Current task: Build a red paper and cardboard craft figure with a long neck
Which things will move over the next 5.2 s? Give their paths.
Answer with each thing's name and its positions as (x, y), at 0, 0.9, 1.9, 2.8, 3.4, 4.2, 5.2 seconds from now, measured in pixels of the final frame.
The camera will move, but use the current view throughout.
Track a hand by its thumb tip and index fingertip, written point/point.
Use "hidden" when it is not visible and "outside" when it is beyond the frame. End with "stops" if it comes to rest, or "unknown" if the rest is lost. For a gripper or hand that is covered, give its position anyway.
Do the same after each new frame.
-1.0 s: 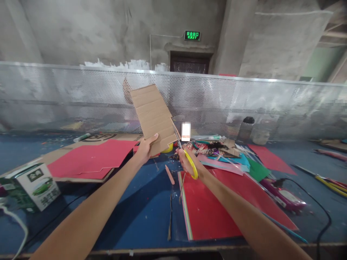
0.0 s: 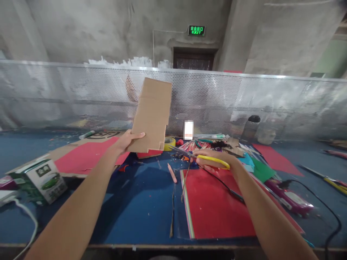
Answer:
brown cardboard sheet: (152, 116) (162, 123) (162, 125) (161, 125) (165, 125) stops
scissors with yellow and red handles: (192, 154) (197, 160) (195, 160) (189, 163) stops
left hand: (145, 134)/(144, 134) (151, 142)/(149, 137) (152, 141)/(151, 139) (151, 143)/(150, 141) (153, 146)/(153, 142) (153, 142)/(152, 140) (153, 144)/(149, 139)

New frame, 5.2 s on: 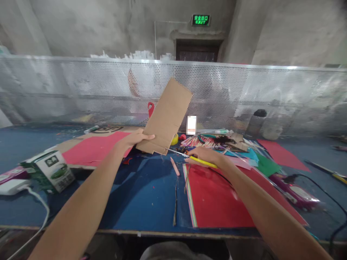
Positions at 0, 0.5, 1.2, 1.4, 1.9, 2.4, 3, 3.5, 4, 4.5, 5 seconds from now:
brown cardboard sheet: (168, 118) (168, 119) (168, 110) (189, 122) (218, 125) (209, 138) (208, 140) (204, 149) (207, 157) stops
scissors with yellow and red handles: (191, 157) (190, 158) (206, 180) stops
red long-necked craft figure: (151, 111) (151, 111) (151, 111) (151, 111) (151, 111) (151, 111) (151, 111) (151, 111) (151, 111) (151, 111) (153, 133)
small cardboard piece: hidden hidden hidden hidden hidden hidden hidden hidden (184, 146) (183, 147) (185, 155)
left hand: (156, 138)/(152, 133) (157, 138)/(154, 135) (160, 131)/(160, 130) (174, 140)/(174, 140) (175, 154)/(172, 153) (176, 154)/(174, 153) (179, 153)/(174, 152) (176, 151)/(174, 152) (185, 150)/(181, 154) (183, 153)/(180, 155) (153, 134)/(153, 131)
right hand: (187, 160)/(192, 163) (186, 160)/(191, 163) (190, 158)/(187, 154) (196, 131)/(192, 133) (223, 126)/(235, 120) (218, 134)/(224, 126) (215, 136)/(213, 135) (213, 146)/(217, 153) (188, 153)/(183, 146) (186, 152)/(181, 148) (190, 156)/(186, 157)

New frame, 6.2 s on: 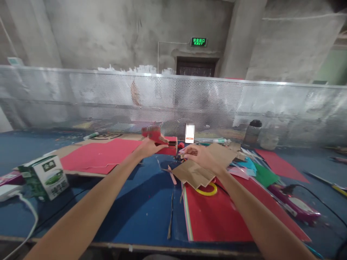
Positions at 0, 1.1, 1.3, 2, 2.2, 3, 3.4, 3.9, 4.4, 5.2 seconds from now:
red long-necked craft figure: (162, 143) (174, 163) (175, 159) (176, 159) (177, 159) (179, 153) (158, 131) (159, 140) (158, 140) (162, 141)
left hand: (166, 145)/(167, 143) (174, 152)/(181, 151) (174, 152)/(180, 150) (174, 152)/(181, 150) (174, 151)/(181, 151) (178, 153)/(179, 151) (163, 137)/(161, 137) (161, 142)/(162, 141) (160, 144)/(157, 141) (162, 151)/(160, 145)
right hand: (184, 156)/(184, 155) (186, 151)/(189, 149) (187, 149)/(190, 148) (185, 151)/(188, 147) (185, 153)/(187, 148) (186, 154)/(185, 155) (190, 149)/(186, 148) (187, 153)/(184, 152) (186, 154)/(184, 154) (186, 156)/(183, 154)

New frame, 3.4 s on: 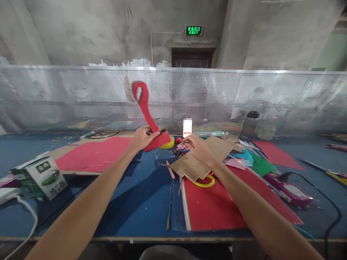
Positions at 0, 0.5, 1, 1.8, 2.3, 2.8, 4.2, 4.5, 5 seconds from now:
red long-necked craft figure: (152, 127) (152, 135) (151, 135) (156, 136) (155, 119) stops
red paper sheet with notched edge: (101, 154) (101, 154) (101, 154) (101, 154) (101, 154) hidden (171, 135) (170, 134) (168, 133)
small cardboard piece: hidden hidden hidden hidden hidden hidden (192, 133) (187, 139) (177, 149)
left hand: (159, 132)/(158, 133) (158, 138)/(159, 137) (158, 140)/(154, 137) (159, 146)/(157, 141) (138, 147)/(139, 144) unknown
right hand: (187, 143)/(183, 143) (184, 147)/(182, 147) (183, 149)/(181, 148) (184, 150)/(180, 148) (183, 151)/(180, 149) (183, 152)/(180, 150) (193, 133)/(192, 135) (187, 137)/(188, 139) (177, 148)/(178, 149)

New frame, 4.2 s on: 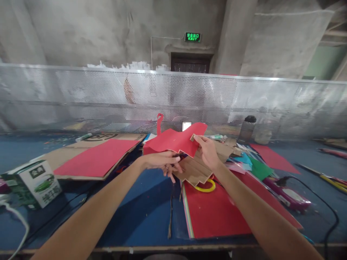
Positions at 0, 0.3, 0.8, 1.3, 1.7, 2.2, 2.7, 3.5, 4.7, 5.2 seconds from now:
small cardboard piece: (192, 137) (188, 143) (178, 153) (179, 154) (178, 154) (177, 152) (177, 151) (178, 149) stops
left hand: (182, 160)/(185, 163) (178, 145)/(175, 151) (178, 148)/(171, 158) (177, 146)/(172, 153) (178, 145)/(173, 151) (182, 152)/(178, 152) (180, 147)/(175, 149) (182, 153)/(176, 150) (183, 151)/(177, 151) (181, 146)/(179, 149)
right hand: (194, 137)/(192, 139) (188, 141)/(188, 143) (178, 152)/(179, 153) (177, 152)/(179, 155) (177, 154)/(180, 150) (177, 154)/(182, 150) (180, 149)/(182, 148) (179, 150)/(183, 147) (181, 149)/(184, 145) (181, 148)/(185, 144)

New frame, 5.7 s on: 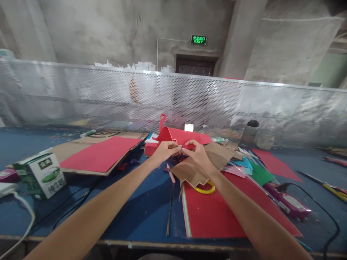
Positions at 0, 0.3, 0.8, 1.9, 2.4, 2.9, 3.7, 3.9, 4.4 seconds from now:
brown cardboard sheet: (204, 165) (204, 165) (204, 165) (206, 161) (206, 155) (223, 157) stops
scissors with yellow and red handles: (202, 189) (202, 189) (202, 189) (202, 189) (202, 189) (202, 189) (190, 176) (191, 176) (195, 162)
red paper sheet with notched edge: (181, 137) (181, 137) (181, 137) (177, 133) (177, 132) (178, 133) (178, 133) (178, 133) (173, 131)
small cardboard piece: (179, 148) (179, 148) (179, 147) (169, 142) (169, 142) (169, 141) (169, 142) (169, 142) (164, 138)
left hand: (183, 148)/(180, 151) (183, 148)/(179, 151) (184, 148)/(179, 151) (174, 142)/(170, 145) (172, 141)/(169, 144) (174, 140)/(169, 144) (173, 142)/(169, 146) (173, 141)/(168, 145) (168, 136)/(165, 139)
right hand: (182, 149)/(186, 145) (182, 149)/(186, 145) (182, 149)/(186, 146) (176, 179)/(171, 168) (171, 167)/(173, 161) (188, 170)/(183, 167) (194, 185)/(189, 175) (197, 182)/(192, 175) (200, 171)/(192, 163)

